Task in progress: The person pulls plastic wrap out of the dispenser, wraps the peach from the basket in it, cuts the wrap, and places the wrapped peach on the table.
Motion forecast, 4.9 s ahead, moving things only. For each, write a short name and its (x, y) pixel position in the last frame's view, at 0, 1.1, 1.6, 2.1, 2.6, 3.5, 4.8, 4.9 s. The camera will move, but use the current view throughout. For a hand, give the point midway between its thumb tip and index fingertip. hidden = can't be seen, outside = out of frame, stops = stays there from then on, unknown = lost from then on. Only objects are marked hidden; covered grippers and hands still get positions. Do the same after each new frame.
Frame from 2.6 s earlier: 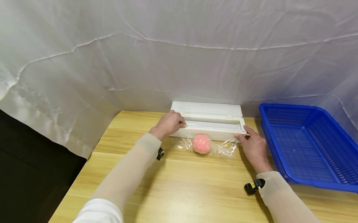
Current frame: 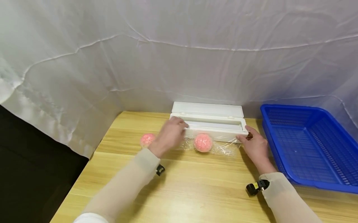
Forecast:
pink and yellow peach: (203, 142) (205, 151) (203, 153) (203, 153) (205, 152) (207, 150) (197, 161) (193, 159)
sheet of clear plastic wrap: hidden (210, 150) (203, 153) (197, 154) (197, 152) (197, 149) (194, 163) (193, 160)

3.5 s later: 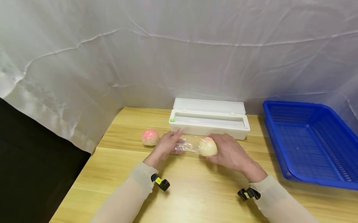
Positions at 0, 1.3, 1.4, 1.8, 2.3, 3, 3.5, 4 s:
pink and yellow peach: (208, 147) (198, 158) (195, 156) (190, 155) (191, 158) (191, 161) (191, 162) (192, 156)
sheet of clear plastic wrap: (199, 146) (195, 160) (194, 157) (195, 152) (195, 156) (196, 158) (195, 158) (197, 153)
left hand: (183, 133) (202, 155) (199, 153) (194, 152) (195, 156) (196, 160) (198, 159) (197, 154)
right hand: (209, 149) (203, 152) (211, 142) (226, 140) (228, 140) (223, 137) (218, 140) (230, 128)

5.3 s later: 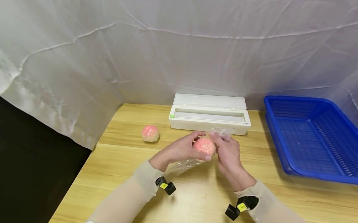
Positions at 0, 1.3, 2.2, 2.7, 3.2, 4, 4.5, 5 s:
pink and yellow peach: (204, 149) (207, 150) (208, 152) (212, 146) (206, 145) (205, 143) (206, 144) (204, 142)
sheet of clear plastic wrap: (202, 151) (207, 151) (209, 152) (213, 146) (208, 143) (207, 141) (207, 141) (205, 139)
left hand: (210, 146) (208, 149) (209, 153) (208, 147) (213, 139) (206, 135) (203, 129) (201, 127)
right hand: (212, 132) (221, 129) (214, 136) (219, 131) (212, 135) (210, 132) stops

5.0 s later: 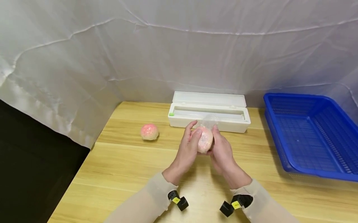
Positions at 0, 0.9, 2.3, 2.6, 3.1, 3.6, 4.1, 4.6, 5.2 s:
pink and yellow peach: (204, 140) (195, 133) (205, 137) (206, 139) (208, 141) (206, 142) stops
sheet of clear plastic wrap: (205, 138) (196, 132) (205, 134) stops
right hand: (209, 128) (201, 136) (206, 131) (208, 130) (206, 132) (211, 132) (210, 131) stops

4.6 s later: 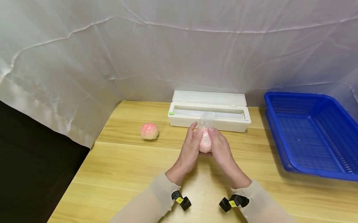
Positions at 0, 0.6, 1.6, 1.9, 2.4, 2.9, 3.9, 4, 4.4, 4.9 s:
pink and yellow peach: (205, 140) (205, 140) (203, 136) (205, 137) (202, 143) (199, 144) (204, 153) (204, 153) (203, 148) (206, 149)
sheet of clear plastic wrap: (206, 136) (205, 136) (205, 132) (207, 134) (207, 139) (206, 138) (211, 146) (211, 146) (208, 141) (208, 145)
left hand: (200, 125) (194, 125) (204, 134) (201, 132) (201, 138) (200, 141) (207, 152) (207, 151) (207, 147) (209, 149)
right hand: (208, 128) (209, 129) (210, 129) (211, 132) (221, 128) (230, 125) (228, 125) (229, 122) (210, 131) (212, 130)

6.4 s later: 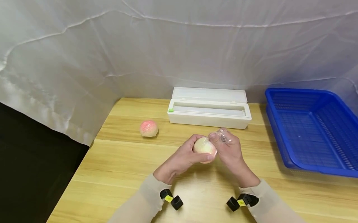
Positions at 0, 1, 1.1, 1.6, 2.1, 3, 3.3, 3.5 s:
pink and yellow peach: (205, 150) (207, 143) (207, 143) (207, 146) (207, 149) (204, 145) stops
left hand: (211, 149) (210, 139) (212, 141) (212, 144) (211, 146) (205, 135) (202, 135) (201, 136)
right hand: (212, 138) (205, 135) (205, 135) (209, 133) (211, 134) (208, 132) stops

